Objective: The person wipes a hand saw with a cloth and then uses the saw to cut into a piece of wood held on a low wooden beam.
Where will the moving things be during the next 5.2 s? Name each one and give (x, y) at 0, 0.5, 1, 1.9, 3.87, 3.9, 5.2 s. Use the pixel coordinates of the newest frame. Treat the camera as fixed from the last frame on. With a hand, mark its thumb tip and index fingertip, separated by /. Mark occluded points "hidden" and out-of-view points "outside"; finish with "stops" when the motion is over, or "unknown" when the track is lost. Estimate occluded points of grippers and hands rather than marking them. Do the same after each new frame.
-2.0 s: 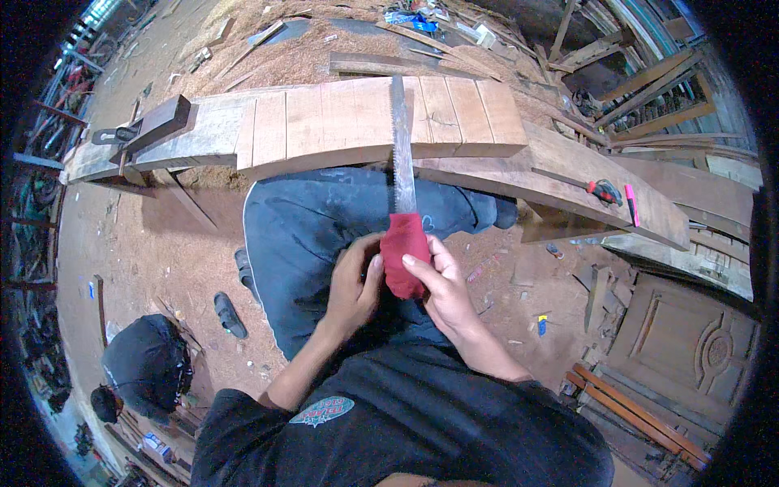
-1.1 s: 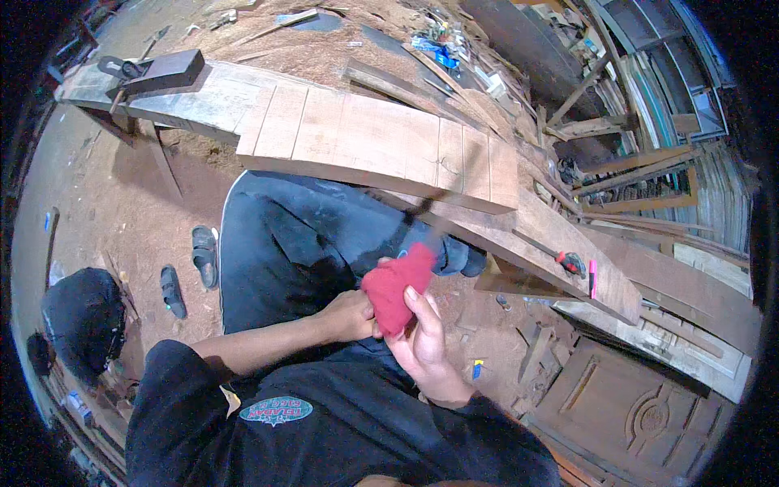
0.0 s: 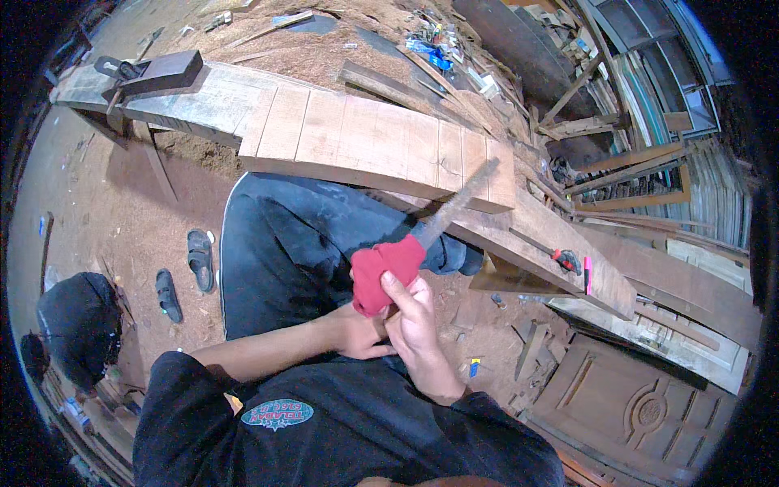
hand saw with red cloth-wrapped handle: (428, 231) (426, 227) (451, 239) (429, 233) (452, 242) (454, 241) (476, 236)
left hand: (388, 354)/(395, 329) (406, 342)/(412, 326) (407, 332)/(413, 319) (345, 475)/(378, 473) outside/(510, 473) outside/(509, 472) (382, 159)/(379, 92)
right hand: (385, 275)/(380, 254) (381, 276)/(378, 252) (401, 274)/(398, 250) (392, 275)/(383, 254) (427, 278)/(411, 260) (427, 279)/(411, 260) (446, 287)/(466, 261)

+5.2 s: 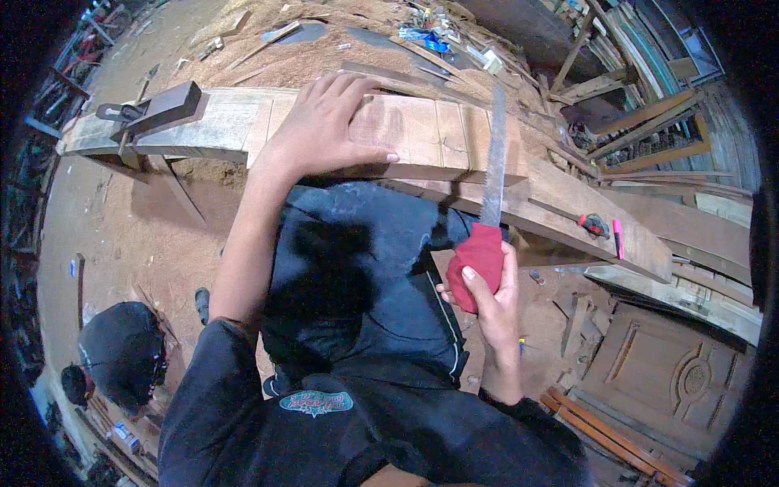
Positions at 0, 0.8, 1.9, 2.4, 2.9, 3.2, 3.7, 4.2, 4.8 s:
hand saw with red cloth-wrapped handle: (491, 211) (472, 189) (436, 173) (396, 190) (400, 211) (412, 231) (407, 235) (395, 237) (373, 225)
file with red and black handle: (577, 219) (577, 219) (577, 219) (572, 216) (561, 235) (465, 301) (451, 277) (464, 293) (460, 270)
left hand: (385, 149)/(370, 86) (389, 160)/(371, 91) (429, 257)/(421, 211) (396, 254)/(386, 230) (397, 273)/(383, 257) (404, 282)/(387, 255) (398, 278)/(388, 262) (385, 272)/(386, 265) (371, 264)/(375, 254)
right hand: (467, 265)/(486, 238) (474, 241)/(497, 203) (423, 249)/(444, 211) (582, 231)/(600, 209) (569, 259)/(579, 246) (443, 295)/(447, 300) (426, 275)/(425, 285) (441, 275)/(430, 294) (438, 255)/(430, 269)

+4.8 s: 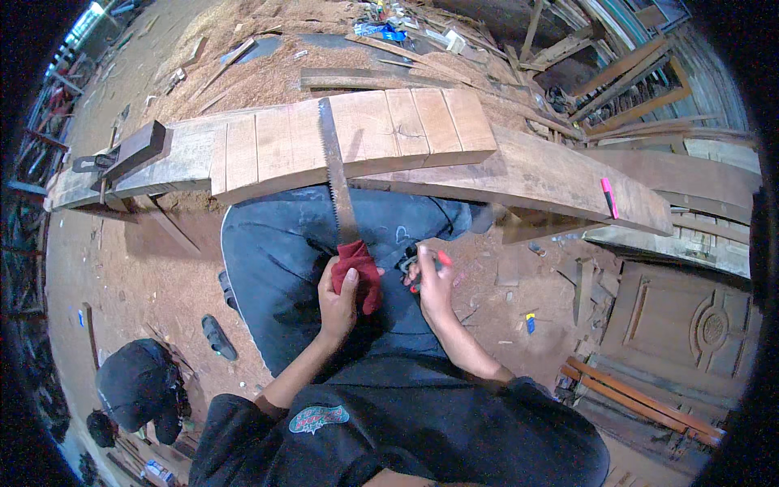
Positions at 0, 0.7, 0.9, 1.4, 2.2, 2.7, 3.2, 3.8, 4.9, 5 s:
hand saw with red cloth-wrapped handle: (347, 226) (348, 226) (326, 219) (342, 205) (343, 207) (345, 204) (335, 203) (317, 205) (309, 206) (296, 201)
file with red and black handle: (447, 257) (504, 258) (458, 260) (510, 261) (495, 232) (517, 220) (506, 218) (493, 220) (516, 222) (487, 226)
left hand: (351, 266)/(355, 256) (353, 269)/(356, 258) (347, 295)/(335, 259) (344, 268)/(361, 258) (354, 293)/(350, 258) (357, 270)/(364, 246) (352, 269)/(352, 246) (332, 291)/(328, 245) (317, 274)/(319, 239) (313, 283)/(309, 240)
right hand: (421, 246)/(416, 261) (478, 235)/(466, 252) (439, 250)/(433, 282) (491, 245)/(472, 277) (490, 238)/(474, 244) (519, 234)/(493, 229) (493, 244)/(486, 241) (490, 237)/(472, 246) (476, 237)/(474, 244) (465, 247)/(463, 254)

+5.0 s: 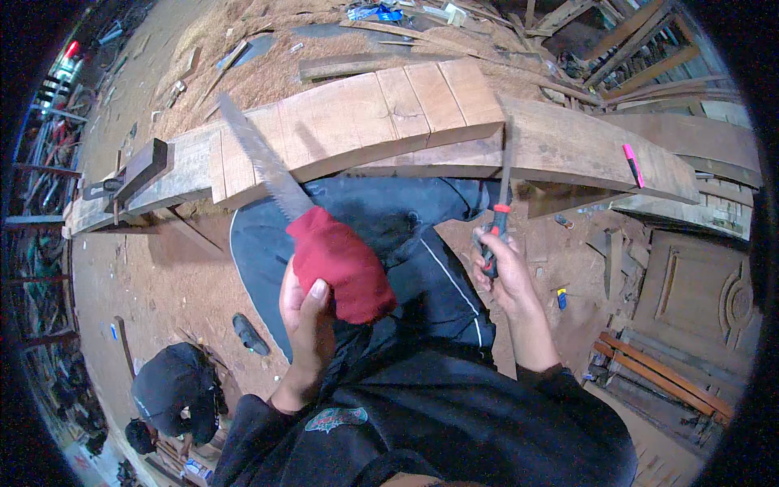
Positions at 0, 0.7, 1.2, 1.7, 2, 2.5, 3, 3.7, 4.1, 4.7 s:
hand saw with red cloth-wrapped handle: (293, 201) (321, 200) (329, 201) (332, 209) (322, 214) (336, 222) (342, 221) (399, 231) (401, 226) (385, 218)
file with red and black handle: (502, 203) (523, 202) (503, 206) (500, 210) (509, 219) (503, 213) (538, 212) (537, 207) (547, 162) (545, 162)
left hand: (317, 283)/(313, 238) (341, 258)/(345, 234) (349, 261)/(349, 243) (354, 270)/(351, 252) (343, 269)/(345, 258) (348, 289)/(349, 272) (344, 273)/(356, 266) (398, 315)/(383, 289) (390, 311)/(381, 289) (375, 304)/(377, 282)
right hand: (481, 228)/(480, 235) (503, 218)/(503, 233) (519, 218)/(497, 241) (522, 219)/(496, 249) (527, 229)/(498, 252) (506, 220)/(486, 249) (533, 222)/(507, 239) (517, 226)/(509, 233) (546, 192)/(557, 182) (600, 185)/(634, 170)

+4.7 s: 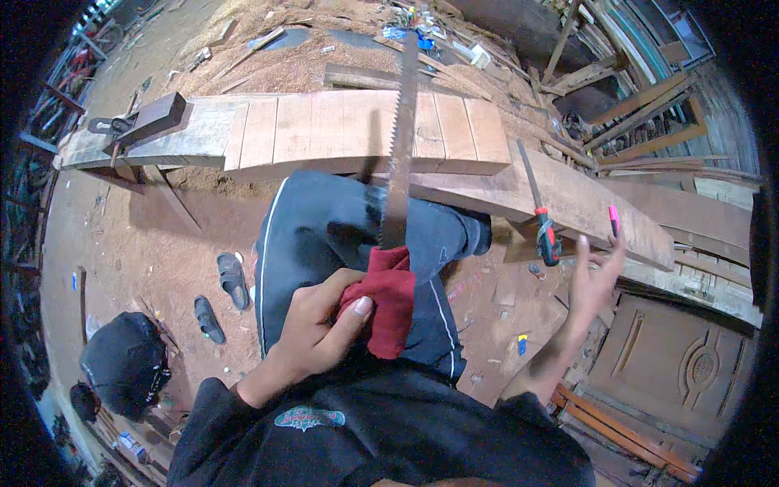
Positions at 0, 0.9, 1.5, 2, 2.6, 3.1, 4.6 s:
hand saw with red cloth-wrapped handle: (394, 223) (447, 229) (463, 216) (530, 207) (496, 196) (504, 194) (508, 154)
left hand: (369, 301)/(372, 281) (425, 290)/(416, 259) (338, 176)/(314, 116) (289, 108)/(266, 98) (290, 105)/(270, 98) (290, 108)/(269, 95) (255, 95)/(247, 90)
right hand: (584, 237)/(618, 228) (432, 273)/(412, 243) (442, 263)/(457, 236) (524, 235)/(520, 221) (485, 231)/(488, 216) (485, 227)/(489, 214) (492, 206)/(517, 177)

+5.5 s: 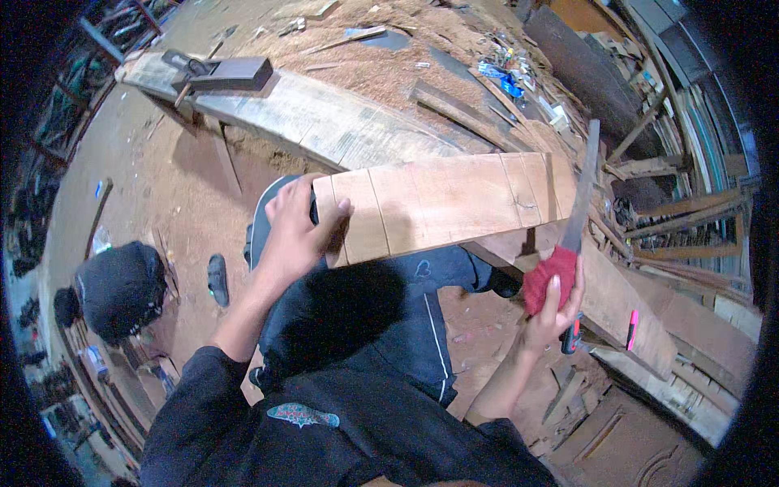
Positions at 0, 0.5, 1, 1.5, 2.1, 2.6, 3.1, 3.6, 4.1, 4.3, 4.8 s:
hand saw with red cloth-wrapped handle: (573, 234) (524, 259) (507, 259) (510, 275) (503, 275) (487, 259) (485, 256) (479, 266) (484, 271) (477, 257) (486, 269)
wood block with saw cuts: (446, 202) (456, 206) (466, 204) (471, 202) (474, 200) (476, 199) stops
left hand: (345, 205)/(323, 177) (389, 279)/(364, 186) (397, 266)/(386, 181) (428, 242)/(390, 161) (439, 257)/(403, 167) stops
right hand: (556, 277)/(576, 257) (508, 317)/(542, 295) (506, 316)/(537, 285) (518, 333)/(540, 301) (517, 332)/(536, 299) (501, 319)/(518, 284) (495, 315)/(515, 279) (487, 327)/(504, 291) (487, 332)/(507, 297) (481, 317)/(500, 284) (492, 327)/(507, 292)

